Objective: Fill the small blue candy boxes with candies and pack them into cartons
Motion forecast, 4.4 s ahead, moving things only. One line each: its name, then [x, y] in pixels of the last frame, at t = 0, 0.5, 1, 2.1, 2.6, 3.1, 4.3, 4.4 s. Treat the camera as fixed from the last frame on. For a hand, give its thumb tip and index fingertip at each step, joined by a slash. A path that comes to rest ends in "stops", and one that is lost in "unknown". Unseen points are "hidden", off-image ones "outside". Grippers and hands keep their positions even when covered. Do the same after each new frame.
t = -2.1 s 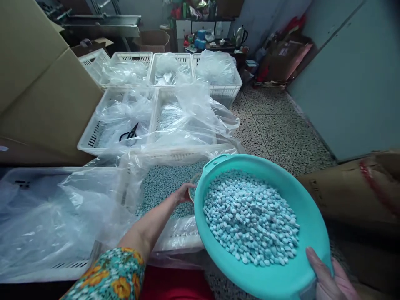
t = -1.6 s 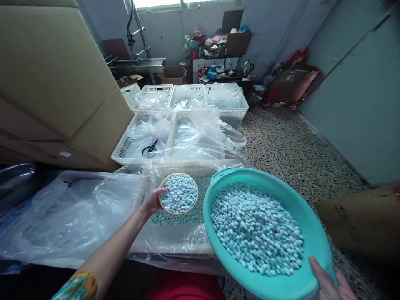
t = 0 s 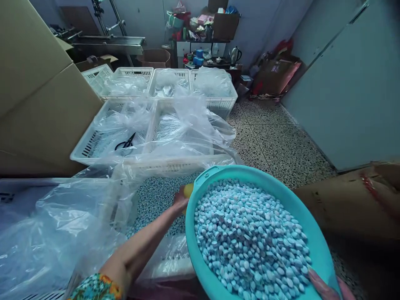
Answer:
teal basin of candies: hidden hidden [256, 247] [269, 259] [250, 241] [251, 240] [255, 251] [256, 250]
yellow bowl: hidden hidden [152, 209] [280, 269] [158, 195] hidden [295, 210] [300, 208]

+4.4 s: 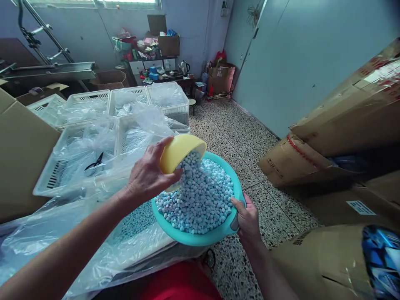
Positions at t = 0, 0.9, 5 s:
teal basin of candies: [198, 200] [201, 209] hidden
yellow bowl: [182, 157] [197, 173] hidden
left hand: [179, 169]/[171, 139] [181, 193]/[187, 163] unknown

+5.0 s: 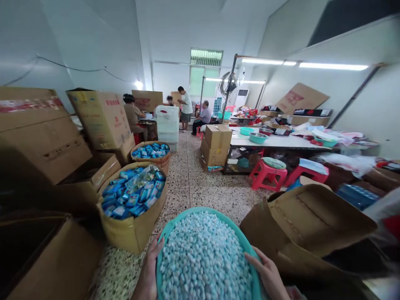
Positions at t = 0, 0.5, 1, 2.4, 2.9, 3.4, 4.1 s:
teal basin of candies: [206, 260] [198, 173] [191, 146] [199, 124] [211, 122] [221, 122] [226, 119]
right hand: [246, 254]/[242, 248] [209, 148]/[209, 150] [200, 127]/[199, 128] [204, 113]/[205, 114] [213, 113]/[214, 114] [224, 112]/[224, 114] [231, 110]/[231, 111]

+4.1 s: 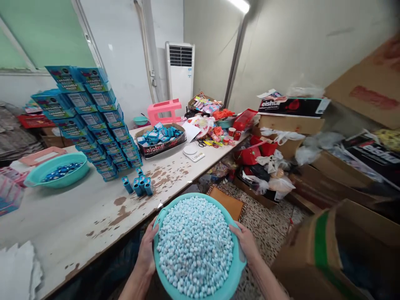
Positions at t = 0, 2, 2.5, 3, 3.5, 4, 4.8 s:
teal basin of candies: [196, 246] [171, 169] [170, 159] [168, 148] stops
right hand: [230, 225]/[226, 223] [182, 145]/[183, 147] [194, 130]/[195, 128] [197, 124]/[197, 124] [195, 123]/[196, 123] [195, 125]/[198, 123] [192, 120]/[193, 120]

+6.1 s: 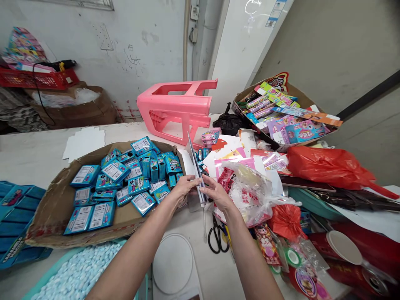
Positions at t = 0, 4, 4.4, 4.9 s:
holographic foil sheet: [196, 167] [114, 202] [118, 195] [129, 187]
stack of white-backed foil sheets: [194, 168] [206, 179] stops
left hand: [203, 179]/[202, 180] outside outside outside
right hand: [202, 189]/[202, 175] [161, 257]/[168, 249] [71, 233]/[77, 222] [78, 212]/[77, 206]

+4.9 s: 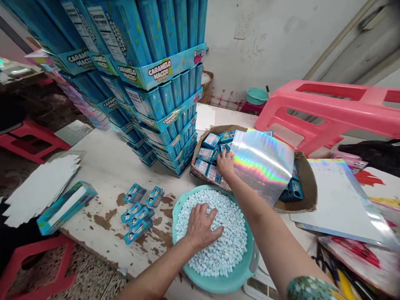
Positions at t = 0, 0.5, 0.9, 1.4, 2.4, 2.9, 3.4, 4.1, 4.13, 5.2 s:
small blue candy box: [224, 151] [229, 154] [277, 195] [245, 247] [238, 241] [248, 250] [266, 264] [245, 250] [244, 250] [248, 244]
left hand: [221, 227]/[217, 212] [217, 213]/[219, 214] [215, 200]/[213, 202] [248, 211]/[239, 216] [256, 216]/[249, 219] [262, 215]/[258, 220] [237, 221]/[234, 211] [246, 212]/[241, 217] [246, 212]/[241, 217] [258, 205]/[250, 218]
right hand: [220, 161]/[217, 157] [226, 159]/[228, 151] [297, 203]/[302, 191] [241, 251]/[246, 241] [229, 244]/[243, 234] [239, 248]/[249, 240] [259, 272]/[271, 259] [239, 249]/[247, 240] [239, 249]/[247, 240] [240, 242]/[252, 233]

